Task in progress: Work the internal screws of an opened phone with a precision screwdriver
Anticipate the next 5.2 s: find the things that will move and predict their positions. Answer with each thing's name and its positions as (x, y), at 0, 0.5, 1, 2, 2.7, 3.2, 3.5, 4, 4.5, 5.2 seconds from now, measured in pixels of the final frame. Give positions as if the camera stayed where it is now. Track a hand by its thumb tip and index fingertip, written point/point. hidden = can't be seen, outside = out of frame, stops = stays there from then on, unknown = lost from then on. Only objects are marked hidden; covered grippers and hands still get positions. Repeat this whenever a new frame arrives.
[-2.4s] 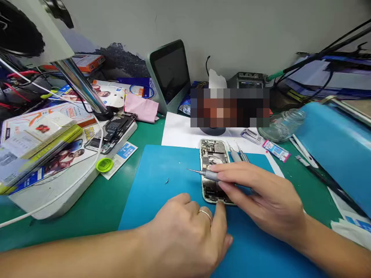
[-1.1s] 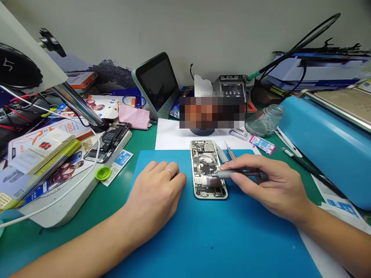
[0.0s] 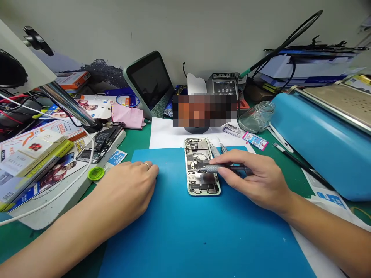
grey precision screwdriver: (224, 168) (221, 171) (238, 219) (227, 217) (225, 214) (225, 218) (225, 223) (225, 223) (224, 223) (233, 228)
tiny metal bracket: hidden (177, 168) (196, 186) (198, 189) (200, 188) (201, 197) (202, 204) (201, 199) (200, 195) (200, 195)
left hand: (149, 179)/(147, 186) (174, 169)/(175, 175) (196, 188)/(195, 197) (199, 188)/(196, 201) (193, 192)/(202, 188) (201, 203)/(204, 198) (206, 213)/(208, 207) (205, 204)/(202, 208) (200, 194)/(201, 194) (195, 196)/(201, 194)
right hand: (218, 167)/(212, 163) (217, 170)/(211, 165) (211, 199)/(208, 188) (205, 192)/(200, 193) (204, 185)/(202, 191) (205, 193)/(200, 196) (206, 204)/(200, 206) (207, 201)/(194, 198) (203, 197)/(203, 200) (200, 191)/(196, 198)

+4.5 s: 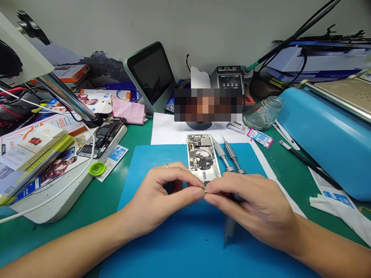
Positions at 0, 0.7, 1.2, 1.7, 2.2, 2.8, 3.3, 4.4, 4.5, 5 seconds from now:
grey precision screwdriver: (230, 221) (240, 226) (238, 223) (228, 209) stops
tiny metal bracket: (205, 192) (205, 192) (204, 184) (196, 179) (195, 177) (195, 177) (195, 177) hidden hidden hidden
left hand: (205, 191)/(206, 191) (199, 193)/(207, 191) (195, 181)/(201, 174) (185, 172)/(184, 177) (190, 173)/(184, 176) (189, 173)/(184, 176) (190, 173)/(185, 175) (190, 173)/(184, 175) (190, 173)/(184, 175) (188, 169)/(185, 177)
right hand: (208, 194)/(208, 197) (205, 188)/(201, 195) (205, 181)/(208, 194) (198, 176)/(204, 187) (198, 175)/(204, 185) (199, 175)/(206, 183) (198, 174)/(203, 180) stops

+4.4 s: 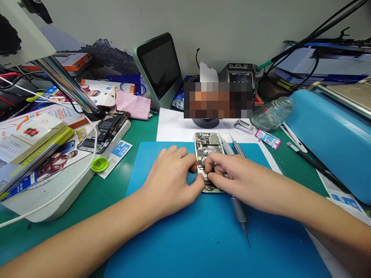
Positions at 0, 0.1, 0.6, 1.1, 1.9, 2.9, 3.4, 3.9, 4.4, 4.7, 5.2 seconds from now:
grey precision screwdriver: (239, 208) (239, 209) (239, 210) (239, 211) (237, 211) (237, 207) (239, 165) (233, 166) stops
right hand: (210, 173)/(213, 178) (209, 174)/(213, 177) (207, 174)/(212, 178) (206, 173)/(210, 177) (205, 173)/(211, 178) (224, 209)/(241, 206) (228, 168)/(241, 161) (225, 168)/(233, 164) (223, 170)/(230, 167) (223, 171)/(231, 163) (222, 170)/(229, 164)

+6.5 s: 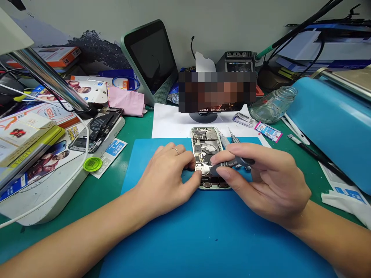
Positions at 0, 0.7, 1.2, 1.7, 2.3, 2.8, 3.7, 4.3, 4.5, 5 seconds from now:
grey precision screwdriver: (230, 164) (228, 164) (229, 163) (229, 163) (230, 163) (229, 163) (229, 163) (229, 163) (230, 163) (240, 171)
left hand: (198, 169)/(191, 174) (198, 169)/(191, 174) (198, 169)/(191, 174) (197, 169)/(191, 174) (198, 169)/(192, 174) (198, 169)/(192, 174) (198, 169)/(191, 174) (195, 169)/(192, 174) (195, 170)/(191, 175) (192, 157)/(192, 169)
right hand: (218, 167)/(219, 149) (218, 168)/(219, 149) (217, 167)/(217, 150) (219, 167)/(221, 146) (219, 167)/(222, 149) (219, 167)/(219, 149) (216, 167)/(218, 147) (217, 165)/(217, 149) (217, 165)/(216, 147) (225, 173)/(242, 152)

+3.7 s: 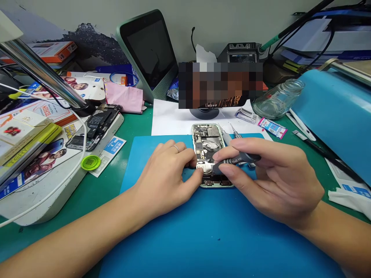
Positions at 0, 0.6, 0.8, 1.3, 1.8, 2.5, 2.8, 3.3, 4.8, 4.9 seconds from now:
grey precision screwdriver: (234, 161) (234, 160) (234, 160) (247, 169) (220, 180) (224, 177) (214, 174) (216, 173) (246, 148) (246, 147)
left hand: (200, 167)/(193, 172) (196, 166)/(193, 172) (196, 168)/(192, 173) (193, 155)/(194, 167) (178, 141)/(183, 153) (189, 152)/(190, 166) (186, 150)/(188, 165) (187, 152)/(188, 166) (196, 160)/(199, 165) (195, 160)/(199, 165)
right hand: (220, 165)/(221, 143) (220, 162)/(221, 145) (220, 163)/(220, 144) (230, 171)/(251, 147) (208, 185)/(209, 179) (209, 186)/(217, 173) (209, 183)/(218, 172) (206, 180)/(215, 169) (234, 150)/(269, 134) (234, 150)/(267, 135)

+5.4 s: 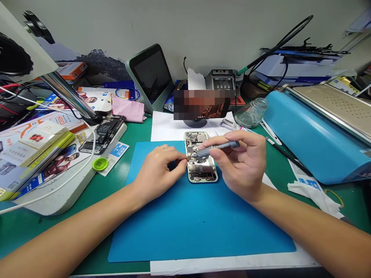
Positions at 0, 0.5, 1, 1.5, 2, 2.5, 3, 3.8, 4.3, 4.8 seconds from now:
grey precision screwdriver: (216, 148) (214, 144) (212, 142) (213, 143) (204, 157) (202, 158) stops
left hand: (186, 160)/(190, 164) (186, 160)/(191, 165) (186, 161)/(191, 165) (181, 161)/(188, 160) (184, 163)/(187, 163) (183, 163)/(186, 166) (182, 167)/(188, 167) stops
right hand: (210, 151)/(226, 140) (209, 149)/(221, 128) (207, 148)/(222, 116) (207, 150)/(223, 123) (201, 166)/(203, 140) (200, 166)/(200, 142) (200, 166)/(201, 141) (199, 167)/(203, 141) (198, 167)/(199, 144) (198, 167)/(198, 142)

